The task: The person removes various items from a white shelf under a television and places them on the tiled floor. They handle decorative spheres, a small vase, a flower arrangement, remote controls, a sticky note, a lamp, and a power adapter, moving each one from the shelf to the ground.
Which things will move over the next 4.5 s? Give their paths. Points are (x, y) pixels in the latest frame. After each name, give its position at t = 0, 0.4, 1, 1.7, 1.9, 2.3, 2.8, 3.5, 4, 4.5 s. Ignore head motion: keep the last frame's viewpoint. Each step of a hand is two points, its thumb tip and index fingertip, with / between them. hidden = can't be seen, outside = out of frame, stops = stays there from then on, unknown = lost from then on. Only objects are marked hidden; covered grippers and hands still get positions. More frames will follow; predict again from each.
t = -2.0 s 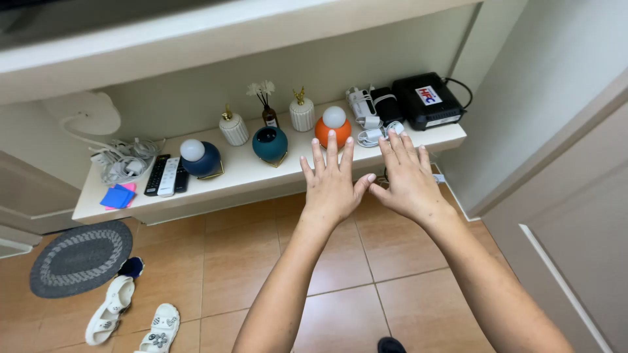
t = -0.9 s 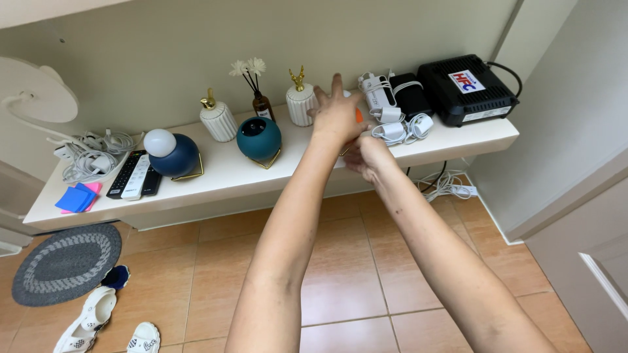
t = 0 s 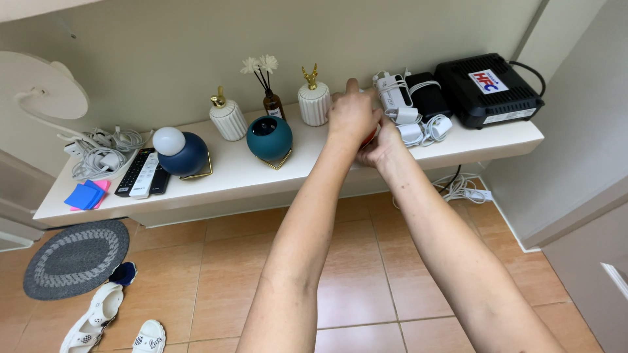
orange sphere with white bulb top: (360, 125) (358, 125) (350, 141) (244, 213) (167, 232) outside hidden hidden hidden outside
left hand: (376, 114)/(374, 90) (377, 114)/(367, 100) (382, 132)/(374, 117) (326, 178)/(316, 162) (271, 180)/(257, 167) (102, 255)/(80, 250) outside outside outside outside
right hand: (380, 110)/(355, 121) (378, 110)/(350, 123) (380, 127)/(356, 132) (320, 168)/(302, 170) (261, 170)/(245, 175) (82, 253)/(62, 265) outside outside outside outside

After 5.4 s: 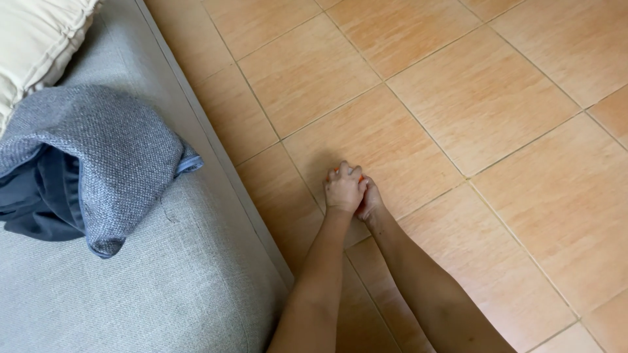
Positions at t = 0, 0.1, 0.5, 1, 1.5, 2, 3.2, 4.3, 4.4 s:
orange sphere with white bulb top: (349, 185) (348, 186) (339, 208) stops
left hand: (365, 183)/(358, 171) (367, 183)/(360, 167) (362, 184)/(362, 162) (373, 194)/(366, 168) (444, 255)/(432, 187) unknown
right hand: (361, 174)/(342, 172) (361, 175)/(344, 169) (367, 178)/(358, 186) (375, 193)/(392, 167) (433, 264)/(457, 205) unknown

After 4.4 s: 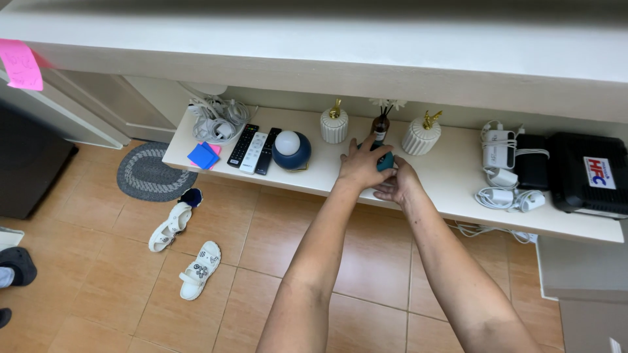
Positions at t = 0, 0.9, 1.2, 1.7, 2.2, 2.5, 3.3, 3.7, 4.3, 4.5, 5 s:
teal round vase: (379, 160) (371, 144) (370, 141) (355, 136) (312, 152) (249, 186) outside outside outside outside outside
left hand: (392, 176)/(391, 147) (389, 151)/(385, 136) (388, 147)/(384, 131) (373, 141)/(368, 126) (334, 153)/(326, 139) (280, 179)/(270, 167) (84, 346)/(68, 341) outside outside outside outside
right hand: (396, 156)/(379, 169) (389, 144)/(368, 138) (388, 142)/(367, 134) (372, 136)/(356, 130) (335, 145)/(316, 140) (283, 170)/(267, 166) (109, 316)/(88, 326) outside outside outside outside

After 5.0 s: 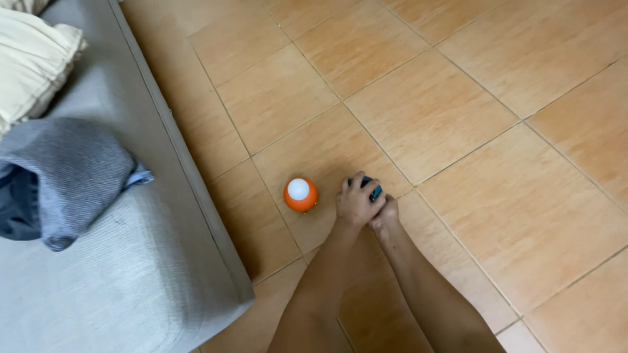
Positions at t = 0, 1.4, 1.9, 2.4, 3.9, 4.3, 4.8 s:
teal round vase: (366, 190) (333, 226) stops
left hand: (383, 198)/(377, 183) (384, 198)/(357, 167) (510, 320)/(474, 229) unknown
right hand: (383, 191)/(368, 183) (395, 196)/(420, 177) (485, 306)/(569, 276) unknown

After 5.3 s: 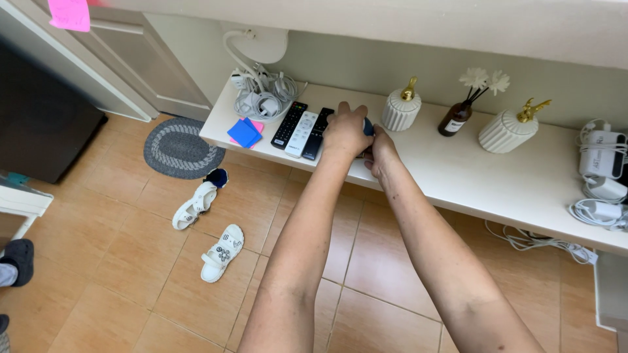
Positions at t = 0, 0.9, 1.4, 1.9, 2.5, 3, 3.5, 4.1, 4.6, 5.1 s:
navy sphere with white bulb top: (354, 130) (375, 156) (314, 194) (185, 314) outside outside outside outside outside outside
left hand: (370, 140)/(365, 114) (391, 161)/(385, 132) (341, 191)/(331, 166) (229, 287)/(206, 264) outside outside outside outside outside outside
right hand: (375, 124)/(363, 135) (399, 138)/(374, 136) (343, 170)/(327, 163) (241, 243)/(224, 241) outside outside outside outside outside outside

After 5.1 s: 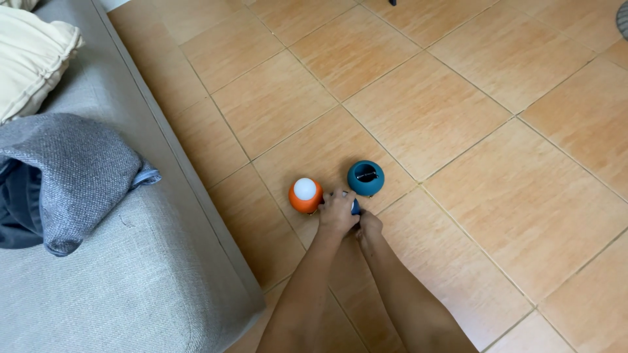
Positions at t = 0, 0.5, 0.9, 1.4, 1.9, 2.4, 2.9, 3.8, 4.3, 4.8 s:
navy sphere with white bulb top: (344, 206) (344, 208) (345, 207) (342, 201) (341, 201) (285, 184) (285, 184) (285, 184) (285, 184) hidden
left hand: (357, 220)/(354, 196) (356, 220)/(354, 198) (356, 217)/(353, 198) (357, 212)/(352, 191) (356, 214)/(355, 185) (359, 207)/(350, 183) (365, 213)/(348, 175) (578, 242)/(583, 79) unknown
right hand: (360, 208)/(355, 209) (359, 213)/(350, 211) (360, 202)/(349, 205) (361, 197)/(356, 196) (361, 198)/(353, 199) (367, 204)/(380, 199) (354, 218)/(380, 185) (493, 245)/outside unknown

